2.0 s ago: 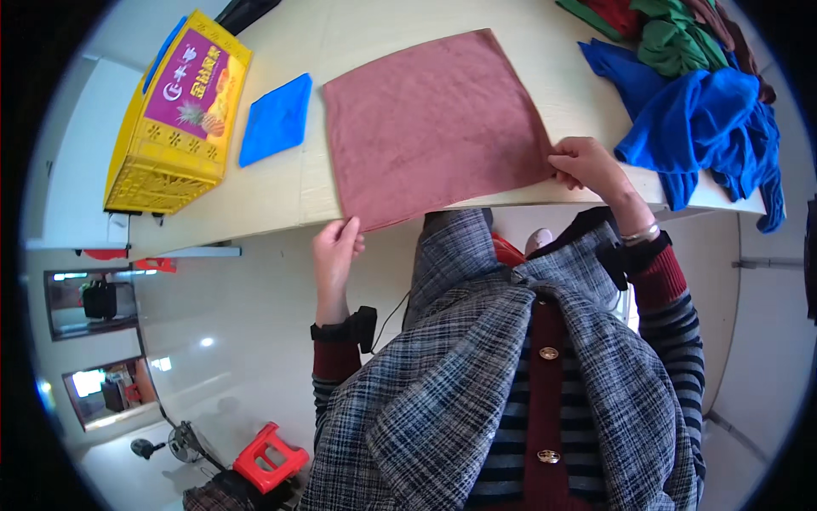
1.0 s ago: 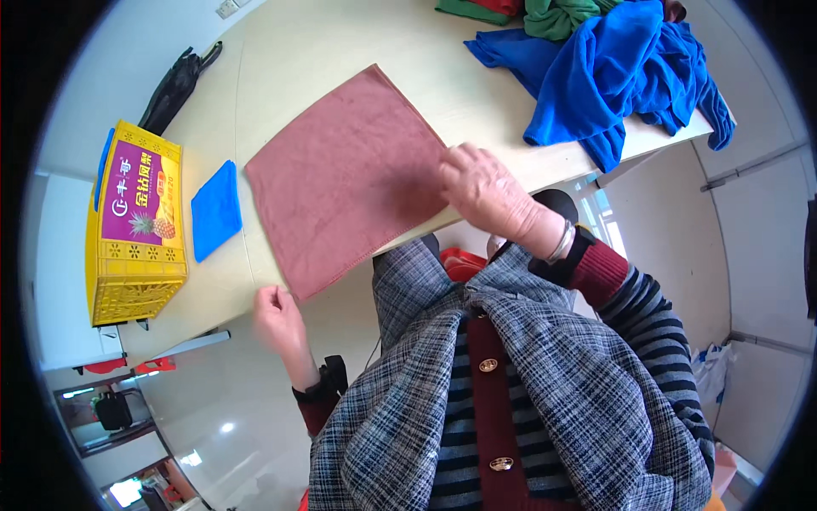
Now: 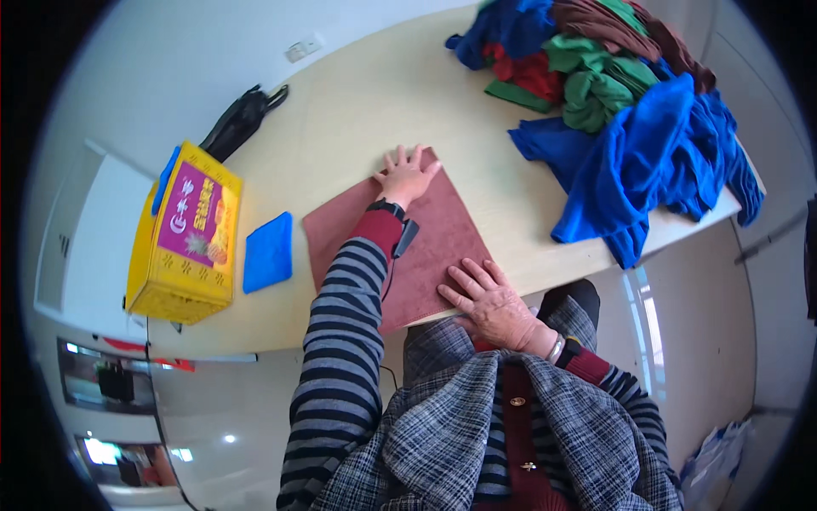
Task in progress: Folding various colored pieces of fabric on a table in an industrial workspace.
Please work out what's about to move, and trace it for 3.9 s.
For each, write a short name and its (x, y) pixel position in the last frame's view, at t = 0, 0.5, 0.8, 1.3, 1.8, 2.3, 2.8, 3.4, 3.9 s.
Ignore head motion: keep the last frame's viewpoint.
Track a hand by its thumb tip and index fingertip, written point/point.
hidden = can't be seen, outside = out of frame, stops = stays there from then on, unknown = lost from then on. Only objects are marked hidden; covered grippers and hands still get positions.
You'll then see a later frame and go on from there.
reddish-brown cloth: (408, 249) (395, 243) (397, 247) (396, 245) (388, 252) (381, 245) (402, 286) (415, 248) (414, 246)
left hand: (437, 165)/(415, 145) (358, 225)/(343, 201) (354, 221)/(337, 200) (366, 293)/(350, 265) (356, 341)/(347, 321) (315, 321)/(314, 306) (326, 344)/(326, 335) (333, 244)/(334, 248) (333, 272)/(320, 262)

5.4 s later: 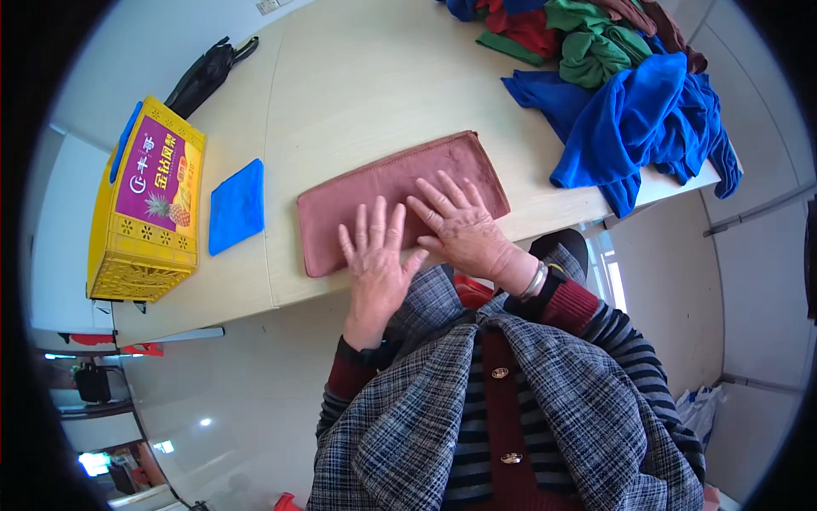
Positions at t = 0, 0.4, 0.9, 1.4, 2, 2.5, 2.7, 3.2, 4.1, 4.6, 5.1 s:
reddish-brown cloth: (398, 197) (398, 199) (403, 205) (421, 211) (419, 209) (413, 204) (409, 209) (416, 211) stops
left hand: (421, 250)/(399, 207) (384, 220)/(361, 188) (372, 221)/(343, 197) (410, 216)/(387, 183) (410, 208)/(383, 177) (402, 213)/(377, 185) (381, 214)/(355, 189) (419, 226)/(393, 194) (405, 231)/(384, 197) (391, 227)/(367, 196) (403, 222)/(383, 187)
right hand: (425, 236)/(417, 197) (431, 193)/(428, 157) (446, 196)/(446, 160) (442, 203)/(442, 166) (445, 197)/(441, 162) (458, 191)/(455, 159) (467, 192)/(463, 160) (453, 210)/(447, 173) (434, 233)/(423, 194) (454, 197)/(453, 159) (448, 199)/(450, 160)

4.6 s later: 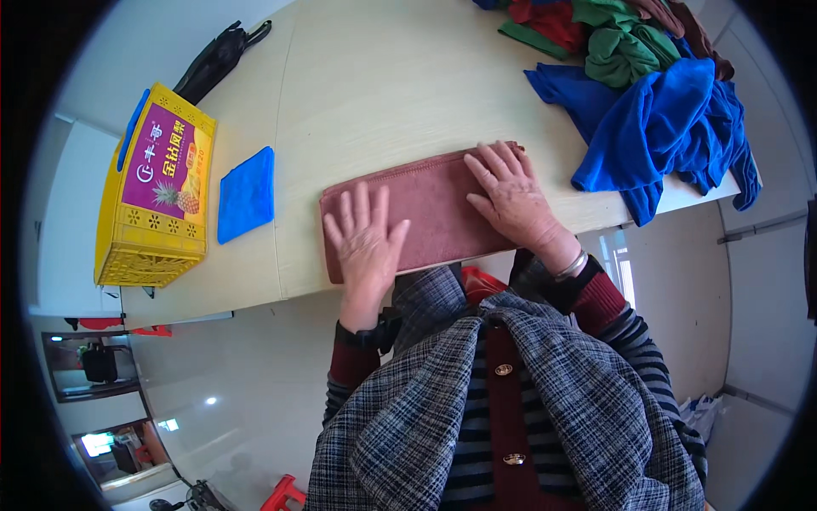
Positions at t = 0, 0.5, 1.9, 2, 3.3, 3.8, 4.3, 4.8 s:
left hand: (404, 224)/(379, 190) (416, 218)/(397, 181) (410, 172)/(407, 171) (410, 173)/(407, 170) (408, 167)/(404, 169) (406, 168)/(405, 167) (354, 212)/(357, 218) (313, 280)/(317, 281)

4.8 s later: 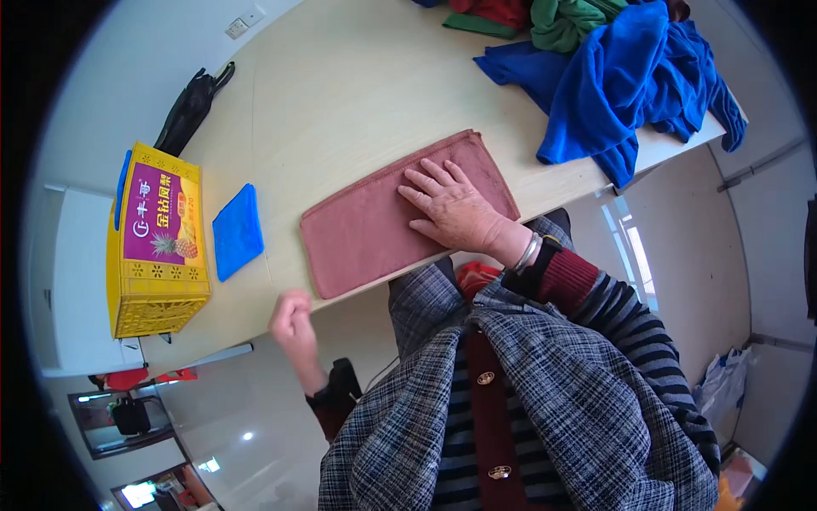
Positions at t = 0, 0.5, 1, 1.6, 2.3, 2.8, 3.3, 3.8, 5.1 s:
left hand: (305, 300)/(309, 300) (384, 221)/(371, 197) (485, 181)/(483, 178) (477, 171)/(476, 171) (320, 366)/(320, 368) (313, 262)/(312, 262) (377, 181)/(376, 178) (356, 179)/(355, 184) (390, 220)/(372, 190)
right hand: (416, 223)/(406, 185) (429, 250)/(417, 208) (437, 250)/(432, 228) (437, 251)/(426, 224) (432, 256)/(417, 213) (418, 243)/(399, 202) (406, 251)/(392, 214) unknown

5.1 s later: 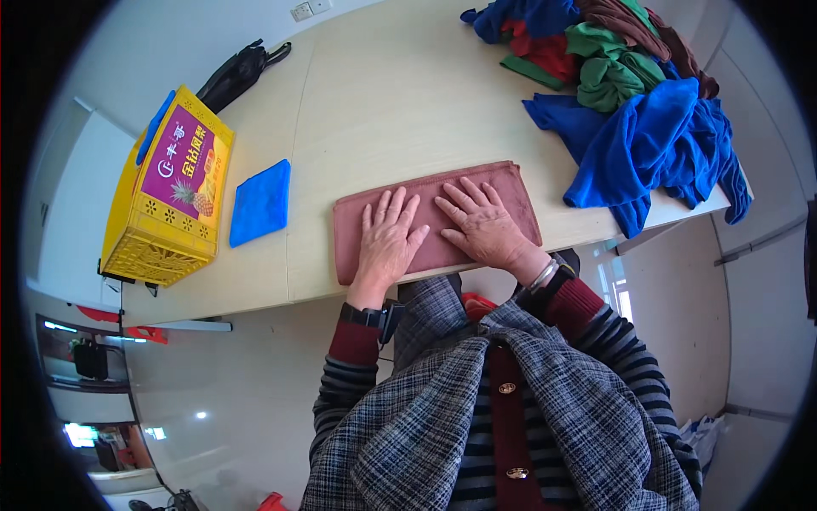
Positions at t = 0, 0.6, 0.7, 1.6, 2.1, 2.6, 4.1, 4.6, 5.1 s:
reddish-brown cloth: (434, 221) (435, 221) (435, 220) (422, 232) (427, 230) (473, 207) (456, 209) stops
left hand: (422, 226)/(411, 196) (357, 233)/(337, 237) (356, 232)/(342, 234) (335, 238)/(336, 223) (376, 192)/(376, 177) (482, 166)/(477, 167) (467, 230)/(437, 180) (464, 211)/(444, 173) (505, 432)/(469, 404)

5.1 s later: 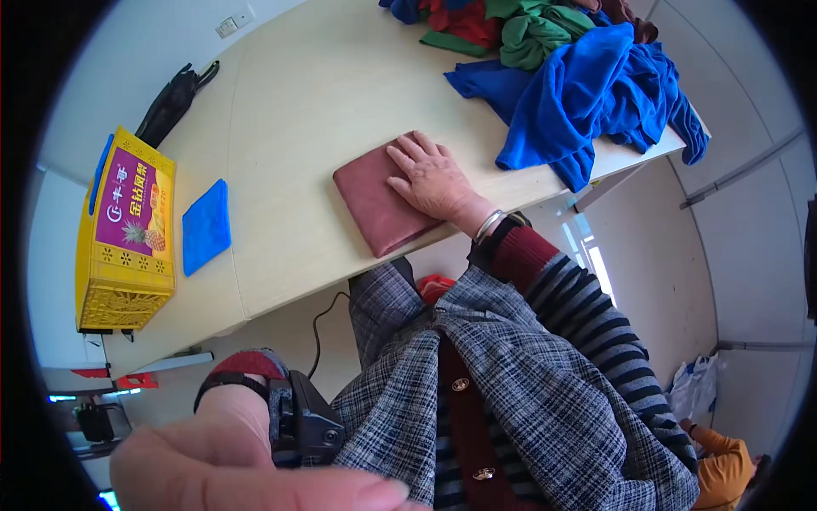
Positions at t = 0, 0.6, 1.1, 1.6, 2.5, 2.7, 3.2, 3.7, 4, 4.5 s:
left hand: (366, 439)/(335, 407) (334, 456)/(314, 418) (253, 448)/(256, 419) (222, 476)/(232, 434) (167, 443)/(211, 400) (159, 428)/(211, 387) (153, 404)/(218, 364) (151, 386)/(221, 353) (145, 372)/(219, 342) (307, 176)/(313, 165)

